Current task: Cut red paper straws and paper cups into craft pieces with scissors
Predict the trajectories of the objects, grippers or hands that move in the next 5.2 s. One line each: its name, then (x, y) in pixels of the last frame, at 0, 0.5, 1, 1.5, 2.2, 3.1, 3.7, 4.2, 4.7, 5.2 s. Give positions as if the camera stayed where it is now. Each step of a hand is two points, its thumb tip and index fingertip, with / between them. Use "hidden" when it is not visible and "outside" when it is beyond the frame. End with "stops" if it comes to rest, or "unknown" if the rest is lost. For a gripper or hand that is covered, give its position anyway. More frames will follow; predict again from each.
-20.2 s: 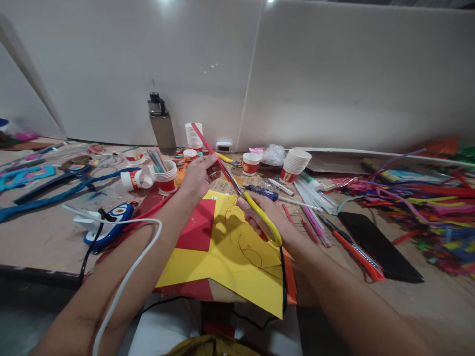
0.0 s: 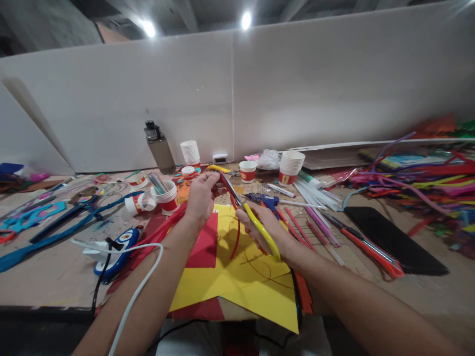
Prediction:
scissors with yellow and red handles: hidden hidden (248, 209) (237, 227) (232, 235) stops
red paper strip: (225, 184) (225, 184) (225, 185) (188, 202) (213, 189) (225, 194) (223, 208) (203, 168) (182, 165) (190, 167)
narrow red paper strip: hidden hidden hidden (213, 216) (213, 216) (213, 216) (213, 216) (213, 216) (204, 209) (202, 212)
left hand: (220, 174)/(218, 177) (220, 174)/(219, 177) (220, 177)/(219, 179) (185, 163)/(188, 165) (208, 173)/(205, 176) (231, 187)/(233, 191) (223, 181)/(228, 185) (212, 173)/(216, 176) (190, 167)/(193, 167) (196, 169)/(198, 171)

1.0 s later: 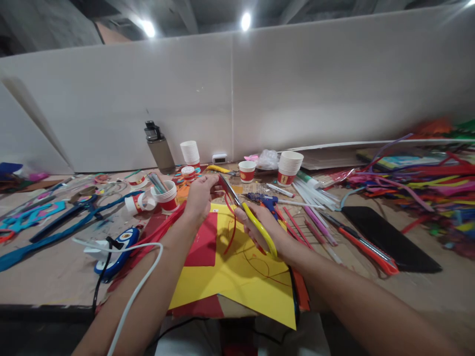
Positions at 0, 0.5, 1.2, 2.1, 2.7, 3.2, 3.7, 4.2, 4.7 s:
scissors with yellow and red handles: (246, 209) (235, 226) (231, 234) stops
red paper strip: (223, 185) (188, 202) (212, 188) (224, 194) (222, 207) (202, 168) (181, 165) (190, 167) (201, 176)
narrow red paper strip: hidden (212, 215) (212, 215) (212, 215) (212, 215) (212, 215) (203, 208) (201, 211) (218, 200)
left hand: (219, 177)/(218, 179) (185, 163)/(187, 165) (207, 173)/(204, 176) (230, 186)/(231, 191) (222, 181)/(227, 185) (211, 173)/(215, 176) (189, 166)/(192, 166) (195, 169)/(197, 171) (211, 177)/(210, 183)
right hand: (234, 214)/(241, 220) (227, 232)/(234, 228) (213, 207)/(218, 207) (228, 211)/(222, 217) (219, 225)/(215, 237) (231, 206)/(228, 215) (217, 219)/(220, 213) (219, 220)/(220, 216) (223, 188)/(224, 192)

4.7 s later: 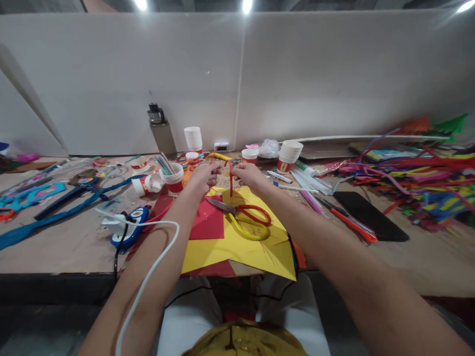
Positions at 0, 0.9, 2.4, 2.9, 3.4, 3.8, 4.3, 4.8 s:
red paper strip: (213, 158) (236, 175) (224, 167) hidden hidden hidden hidden hidden
narrow red paper strip: (231, 180) (246, 173) hidden hidden hidden hidden hidden hidden
bundle of red paper strips: (159, 215) (159, 215) (159, 215) (176, 208) (175, 206) (174, 204) (174, 204) (176, 197)
left hand: (221, 161)/(221, 166) (250, 179)/(247, 184) (232, 172)/(231, 181) (186, 201)/(174, 199) unknown
right hand: (231, 171)/(232, 176) (241, 168)/(237, 178) (244, 166)/(237, 172) (232, 181)/(228, 188) (227, 189)/(226, 195) (227, 191)/(226, 196) (226, 193)/(226, 200) (226, 195)/(228, 202)

